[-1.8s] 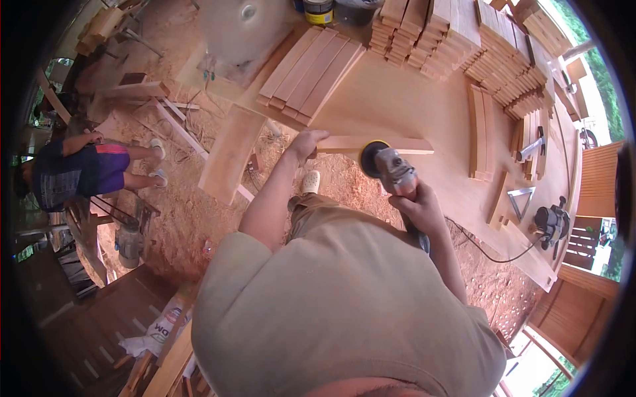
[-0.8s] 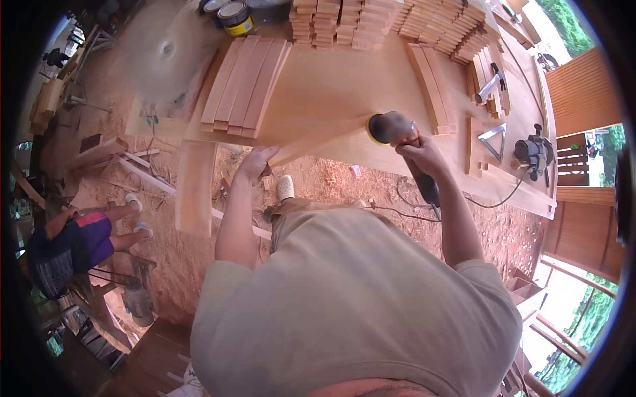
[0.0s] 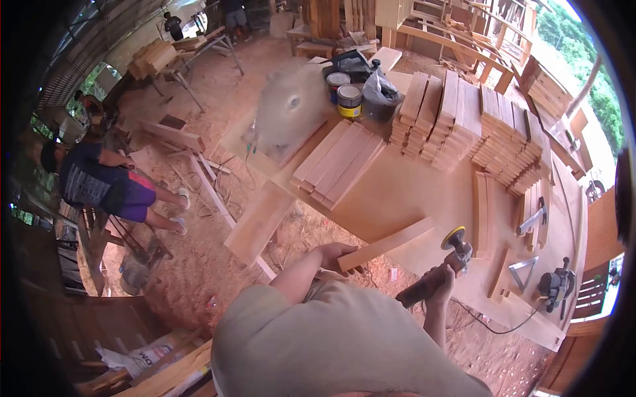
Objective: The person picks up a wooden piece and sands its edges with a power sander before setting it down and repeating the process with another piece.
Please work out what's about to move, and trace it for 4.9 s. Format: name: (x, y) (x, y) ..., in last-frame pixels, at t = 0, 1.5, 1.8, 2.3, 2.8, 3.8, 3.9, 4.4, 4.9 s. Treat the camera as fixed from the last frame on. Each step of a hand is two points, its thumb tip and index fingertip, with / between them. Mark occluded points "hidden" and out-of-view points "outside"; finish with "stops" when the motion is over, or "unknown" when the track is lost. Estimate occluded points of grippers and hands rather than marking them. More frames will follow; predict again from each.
power sander with yellow disc: (447, 267) (446, 272) (438, 255) (379, 228) (424, 253) (433, 254) (442, 256) (445, 276) (451, 279)
curved wooden slat: (387, 244) (367, 233) (360, 211) (386, 218) (367, 221) (361, 240) (361, 245) (370, 252) (374, 215)
left hand: (357, 245)/(363, 258) (324, 258)/(329, 257) (302, 212)/(308, 211) (330, 196)/(331, 201) (318, 198)/(317, 205) (319, 225)/(306, 230) (322, 240)/(313, 242) (339, 274)/(326, 265) (350, 246)/(344, 237)
right hand: (449, 266)/(442, 265) (444, 269)/(443, 269) (433, 254)/(433, 254) (369, 236)/(376, 226) (417, 254)/(420, 254) (429, 256)/(430, 255) (436, 259)/(436, 259) (444, 271)/(441, 273) (448, 276)/(447, 276)

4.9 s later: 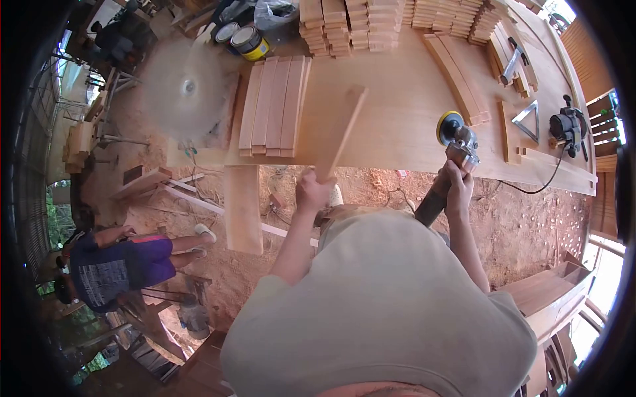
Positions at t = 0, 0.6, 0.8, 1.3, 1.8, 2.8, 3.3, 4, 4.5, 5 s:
power sander with yellow disc: (455, 164) (466, 176) (470, 180) (471, 181) (474, 185) (495, 208) (442, 155) (425, 161) (396, 173) (379, 183)
curved wooden slat: (341, 134) (294, 98) (287, 94) (265, 93) (263, 103) (260, 108) stops
curved wooden slat: (454, 77) (454, 77) (454, 77) (454, 77) (454, 77) (424, 100) (382, 151) (379, 153) (385, 151) (385, 151)
left hand: (333, 179)/(323, 173) (301, 134)/(288, 141) (297, 129)/(285, 135) (269, 128)/(263, 129) (291, 116)/(286, 116) (412, 146)/(395, 134) (340, 167)/(338, 167) (340, 168)/(348, 167) (338, 170)/(346, 168) (324, 169)/(340, 165)
right hand: (450, 162)/(449, 162) (463, 172)/(462, 169) (466, 177)/(466, 173) (467, 179)/(464, 177) (466, 185)/(467, 182) (486, 214)/(488, 207) (433, 165)/(437, 157) (416, 163)/(424, 158) (390, 185)/(396, 172) (373, 195)/(385, 182)

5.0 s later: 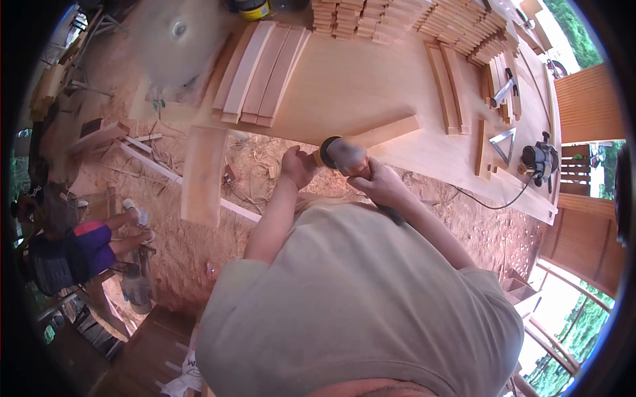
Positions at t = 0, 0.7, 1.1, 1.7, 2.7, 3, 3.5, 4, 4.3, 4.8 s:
power sander with yellow disc: (358, 170) (432, 148) (395, 157) (359, 176) (443, 154) (418, 163) (407, 163) (386, 167) (375, 169) (372, 171)
curved wooden slat: (367, 140) (371, 139) (367, 139) (368, 138) (368, 139) (350, 137) (356, 127) stops
left hand: (298, 146)/(314, 145) (312, 143)/(319, 147) (301, 133)/(315, 140) (277, 130)/(308, 146) (307, 142)/(307, 144) (298, 141)/(295, 152) (321, 140)/(326, 147) (323, 138)/(327, 147) (329, 138)/(334, 148) (330, 139)/(334, 146)
right hand: (352, 181)/(363, 170) (424, 147)/(427, 144) (387, 165)/(391, 153) (355, 189)/(366, 176) (437, 153)/(440, 152) (413, 165)/(416, 164) (398, 171)/(401, 163) (377, 178)/(383, 164) (368, 181)/(376, 167) (366, 184)/(374, 169)

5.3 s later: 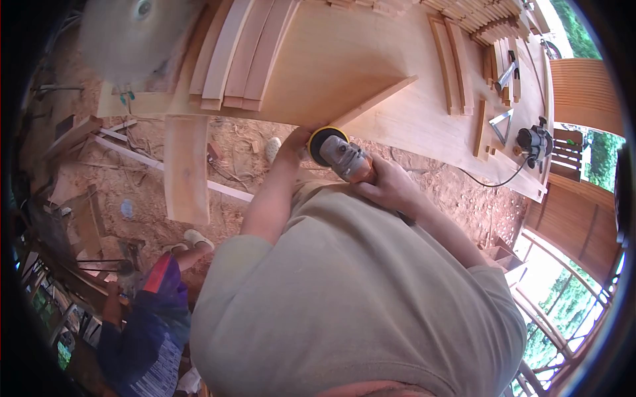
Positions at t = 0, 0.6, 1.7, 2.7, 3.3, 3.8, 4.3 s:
power sander with yellow disc: (358, 168) (401, 140) (401, 152) (426, 126) (415, 152) (365, 167) (458, 125)
left hand: (327, 118)/(337, 124) (324, 119)/(329, 128) (323, 119)/(324, 129) (322, 122)/(325, 131) (312, 124)/(319, 136) (312, 125)/(320, 131) (308, 120)/(313, 129)
right hand: (358, 185)/(365, 167) (392, 153)/(397, 135) (392, 167)/(396, 151) (418, 132)/(422, 125) (407, 163)/(409, 151) (365, 184)/(373, 167) (448, 126)/(451, 126)

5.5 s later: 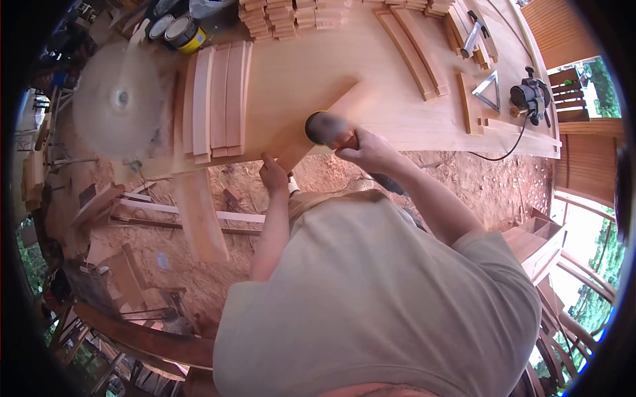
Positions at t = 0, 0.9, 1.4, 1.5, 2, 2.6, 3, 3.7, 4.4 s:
power sander with yellow disc: (348, 142) (363, 132) (374, 125) (360, 134) (322, 158) (307, 172) (331, 157) (404, 113) (394, 137)
left hand: (262, 151)/(280, 156) (262, 152)/(278, 157) (265, 152)/(279, 158) (264, 150)/(278, 155) (257, 160)/(268, 151) (267, 165)/(267, 166) (263, 162)/(269, 159) (275, 151)/(276, 152) (288, 164)/(286, 162)
right hand: (340, 154)/(350, 142) (357, 144)/(364, 131) (363, 133)/(372, 124) (351, 145)/(359, 131) (318, 172)/(325, 154) (309, 188)/(316, 166) (328, 175)/(335, 155) (393, 117)/(398, 112) (388, 149)/(390, 142)

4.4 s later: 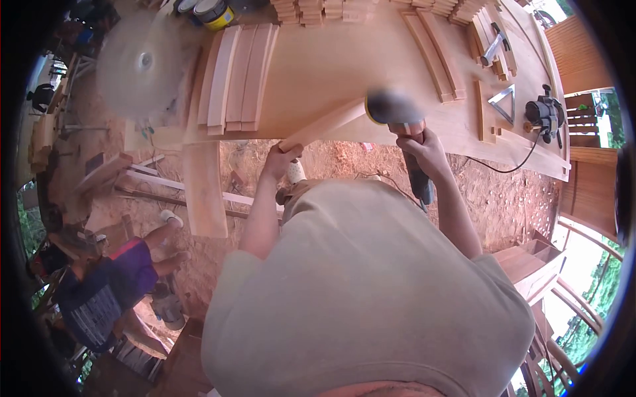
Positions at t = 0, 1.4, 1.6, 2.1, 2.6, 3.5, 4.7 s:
power sander with yellow disc: (408, 131) (306, 122) (346, 120) (430, 122) (439, 145) (359, 146) (388, 125)
curved wooden slat: (331, 121) (315, 112) (310, 115) (313, 123) (325, 129) (344, 113) (345, 116)
left hand: (301, 147)/(299, 146) (241, 131)/(254, 116) (240, 134)/(253, 120) (239, 142)/(253, 128) (273, 148)/(278, 154) (306, 128)/(315, 135) (309, 132)/(313, 136)
right hand: (401, 142)/(404, 136) (297, 139)/(304, 128) (335, 132)/(339, 121) (422, 122)/(428, 125) (430, 148)/(431, 143) (353, 162)/(359, 144) (380, 139)/(387, 127)

